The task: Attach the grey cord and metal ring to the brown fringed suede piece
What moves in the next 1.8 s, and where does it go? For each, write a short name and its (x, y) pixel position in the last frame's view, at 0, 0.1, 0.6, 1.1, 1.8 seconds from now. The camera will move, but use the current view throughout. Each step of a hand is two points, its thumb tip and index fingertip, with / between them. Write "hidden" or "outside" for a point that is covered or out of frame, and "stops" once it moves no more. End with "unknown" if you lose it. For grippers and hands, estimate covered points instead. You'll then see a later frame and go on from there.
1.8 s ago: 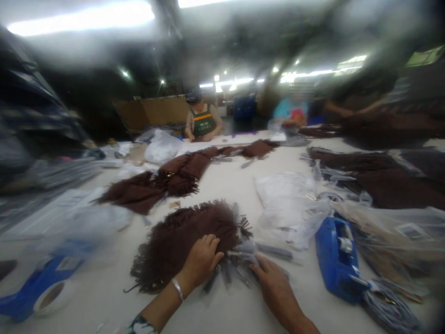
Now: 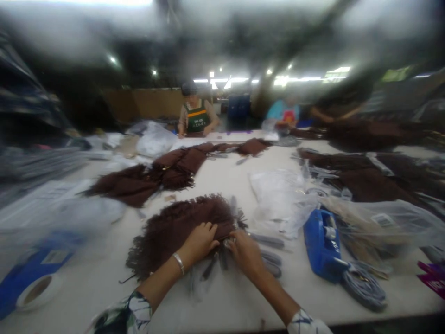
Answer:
left hand: (218, 242)/(218, 228) (216, 238)/(215, 235) (207, 229)/(213, 226) (202, 224)/(208, 220) (204, 229)/(212, 225)
right hand: (228, 244)/(227, 239) (232, 238)/(229, 227) (226, 217)/(227, 216) (217, 228)/(216, 229) (218, 232)/(212, 228)

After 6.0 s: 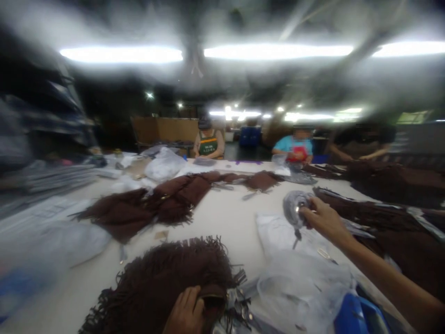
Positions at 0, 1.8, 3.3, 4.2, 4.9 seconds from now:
brown fringed suede piece: (174, 283) hidden hidden (174, 303) (166, 293)
coiled grey cord with metal clasp: (297, 208) hidden hidden (186, 268) (186, 268)
clear plastic bag of tan pieces: hidden outside (389, 293) stops
right hand: (301, 209)/(301, 206) outside outside unknown

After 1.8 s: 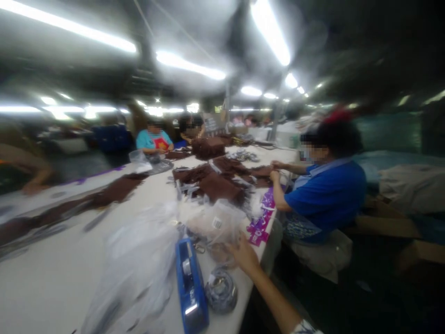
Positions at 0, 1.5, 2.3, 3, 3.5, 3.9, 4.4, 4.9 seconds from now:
clear plastic bag of tan pieces: (217, 227) (194, 220) stops
right hand: (230, 245)/(238, 231) (251, 241)/(248, 244) unknown

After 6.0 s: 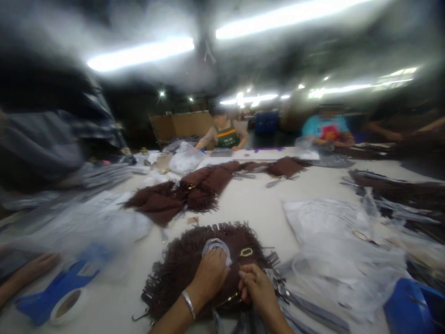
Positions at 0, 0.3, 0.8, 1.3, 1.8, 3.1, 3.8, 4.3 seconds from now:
brown fringed suede piece: (205, 265) (205, 267) (206, 268) (206, 269) (207, 269) (204, 270) (200, 270) (198, 272)
left hand: (223, 270)/(227, 264) (227, 281)/(227, 270) (230, 275)/(231, 280) (233, 278)/(238, 282) (233, 272)/(235, 279) (239, 281)/(240, 282) (237, 285)/(240, 285) (236, 289)/(240, 293)
right hand: (241, 270)/(240, 274) (242, 275)/(241, 282) (241, 275)/(241, 283) (242, 277)/(240, 284) (245, 281)/(245, 286) (245, 286)/(247, 288) (243, 288)/(247, 292) (238, 287)/(245, 294)

